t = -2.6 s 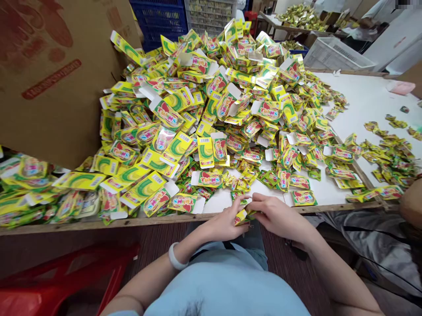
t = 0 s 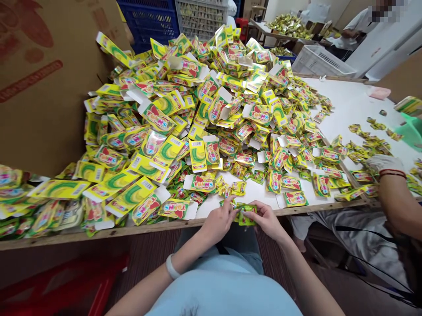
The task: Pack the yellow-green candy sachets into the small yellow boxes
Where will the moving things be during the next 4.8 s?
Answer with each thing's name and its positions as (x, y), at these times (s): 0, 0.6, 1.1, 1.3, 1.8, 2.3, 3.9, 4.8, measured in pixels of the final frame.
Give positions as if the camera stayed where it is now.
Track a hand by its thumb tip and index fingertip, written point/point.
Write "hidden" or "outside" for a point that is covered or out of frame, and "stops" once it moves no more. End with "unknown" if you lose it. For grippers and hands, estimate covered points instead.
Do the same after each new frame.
small yellow candy box: (274, 181) (269, 171) (244, 199) (246, 207) (244, 217) (334, 175) hidden hidden
small yellow candy box: hidden hidden (279, 178) (279, 178) (279, 178) (279, 178) (278, 189) (266, 201)
bunch of yellow-green candy sachets: (245, 214) (282, 219) (262, 188) (258, 201) hidden hidden hidden hidden
bunch of yellow-green candy sachets: hidden hidden hidden hidden hidden hidden (294, 202) (263, 199)
left hand: (235, 208)/(236, 199) (273, 182)/(267, 164) (255, 217)/(252, 197) (253, 225)/(252, 199) (248, 236)/(250, 213) (249, 200)/(252, 190) (267, 181)/(261, 182) unknown
right hand: (246, 212)/(246, 211) (284, 221)/(281, 215) (264, 191)/(261, 187) (261, 204)/(254, 206) (255, 209)/(253, 210) (329, 182)/(331, 180) (295, 201)/(294, 196) (265, 198)/(258, 197)

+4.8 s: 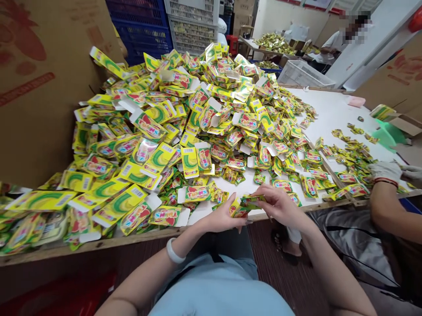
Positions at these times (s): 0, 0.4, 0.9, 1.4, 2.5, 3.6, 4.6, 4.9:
small yellow candy box: (252, 203) (242, 211) (245, 223) (241, 231) hidden hidden hidden hidden
small yellow candy box: (293, 199) (293, 199) (293, 199) (293, 199) (293, 199) (296, 198) (238, 216) (240, 219)
bunch of yellow-green candy sachets: hidden hidden hidden hidden (225, 206) (312, 211) (254, 208) (254, 213)
right hand: (253, 201)/(247, 200) (260, 211)/(248, 211) (263, 232)/(245, 230) (254, 236)/(248, 243) (227, 203)/(234, 206) (311, 213)/(309, 207) (251, 210)/(244, 211) (257, 221)/(249, 216)

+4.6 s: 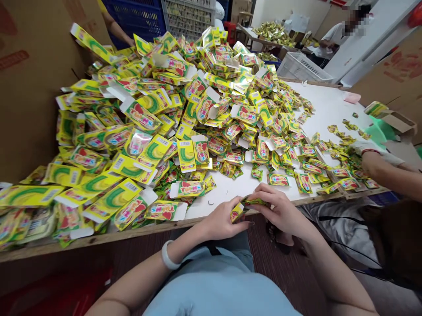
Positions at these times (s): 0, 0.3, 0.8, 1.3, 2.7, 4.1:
small yellow candy box: (237, 211) (239, 214) (254, 219) (300, 166) hidden hidden
small yellow candy box: (278, 179) (278, 179) (278, 179) (278, 179) (278, 179) (253, 188)
bunch of yellow-green candy sachets: hidden hidden hidden hidden (244, 185) (292, 189)
left hand: (252, 226)/(249, 207) (252, 236)/(250, 217) (264, 242)/(265, 216) (207, 187)/(212, 183) (248, 182)/(247, 181) (261, 198)/(257, 187)
right hand: (251, 204)/(243, 206) (256, 215)/(248, 211) (257, 231)/(250, 237) (292, 168)/(295, 169) (250, 192)/(248, 194) (292, 189)/(288, 185)

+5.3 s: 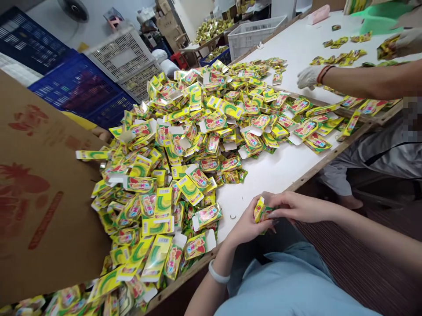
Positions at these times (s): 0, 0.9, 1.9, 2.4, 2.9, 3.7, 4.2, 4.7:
small yellow candy box: (230, 163) (230, 163) (236, 163) (248, 190) (235, 207) (239, 220) (246, 217) (245, 197)
bunch of yellow-green candy sachets: hidden (235, 178) (268, 179) (264, 191) (259, 183) (247, 203) hidden hidden
left hand: (278, 223)/(269, 198) (227, 186)/(228, 180) (240, 170)/(240, 163) (243, 202)/(238, 183) (244, 199)/(243, 197) (264, 229)/(255, 219) (269, 232)/(262, 220) (254, 214)/(246, 194)
right hand: (269, 218)/(269, 224) (249, 176)/(248, 176) (263, 183)/(261, 177) (261, 189)/(256, 187) (250, 190)/(252, 181) (253, 204)/(251, 204) (262, 213)/(260, 217) (275, 189)/(278, 193)

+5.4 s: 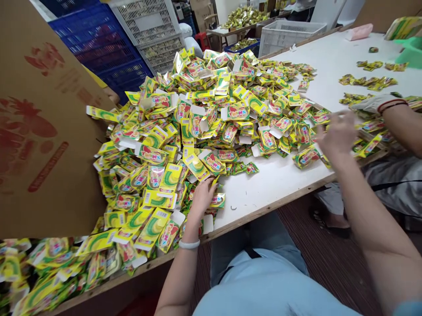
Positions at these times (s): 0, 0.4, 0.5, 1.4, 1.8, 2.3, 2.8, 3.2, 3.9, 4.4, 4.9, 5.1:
small yellow candy box: (215, 200) (215, 200) (215, 200) (215, 200) (220, 199) (235, 205) (239, 211) (247, 212) hidden hidden hidden hidden
bunch of yellow-green candy sachets: hidden (251, 175) (240, 188) (243, 200) (238, 207) (237, 189) (245, 201) hidden hidden hidden hidden hidden
bunch of yellow-green candy sachets: hidden hidden hidden hidden hidden hidden hidden hidden hidden (249, 181) (237, 194) (238, 195)
left hand: (216, 184)/(217, 180) (210, 183)/(213, 183) (218, 185)/(220, 185) (207, 199)/(202, 200) (220, 194)/(206, 187) (248, 211)/(243, 205) (252, 220)/(250, 211) (266, 226)/(259, 207) (217, 191)/(215, 176) (234, 187)/(232, 185) (227, 193)/(232, 190) (237, 192)/(240, 194)
right hand: (306, 131)/(313, 123) (249, 174)/(246, 176) (244, 181)/(244, 183) (242, 199)/(241, 198) (237, 208)/(235, 207) (247, 189)/(245, 186) (247, 205)/(243, 204) (254, 218)/(251, 225) (233, 171)/(230, 172) (251, 184)/(253, 188) (241, 198)/(245, 201) (243, 203)/(245, 199)

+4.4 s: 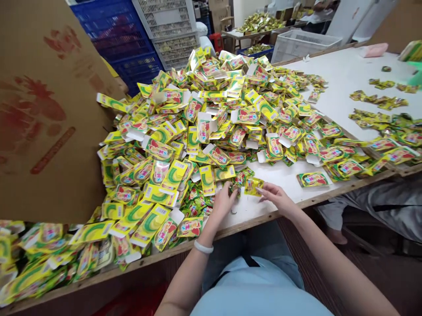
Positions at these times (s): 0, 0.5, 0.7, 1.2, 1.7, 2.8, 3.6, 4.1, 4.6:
small yellow candy box: hidden (237, 175) (237, 175) (237, 175) (239, 189) (244, 221) (256, 222) (345, 151) hidden
bunch of yellow-green candy sachets: (254, 186) (241, 198) (243, 199) (264, 188) (255, 196) (250, 210) hidden hidden hidden
left hand: (238, 191)/(236, 188) (232, 196)/(236, 193) (243, 196)/(245, 199) (237, 184)/(232, 177) (244, 201)/(235, 186) (259, 238)/(254, 229) (269, 234)/(260, 202) (247, 208)/(247, 196) (245, 205)/(245, 196)
right hand: (257, 190)/(257, 194) (246, 202)/(249, 206) (248, 208)/(249, 204) (260, 192)/(257, 189) (256, 194)/(251, 192) (253, 214)/(248, 212) (255, 227)/(255, 229) (337, 152)/(347, 138) (322, 166)/(338, 152)

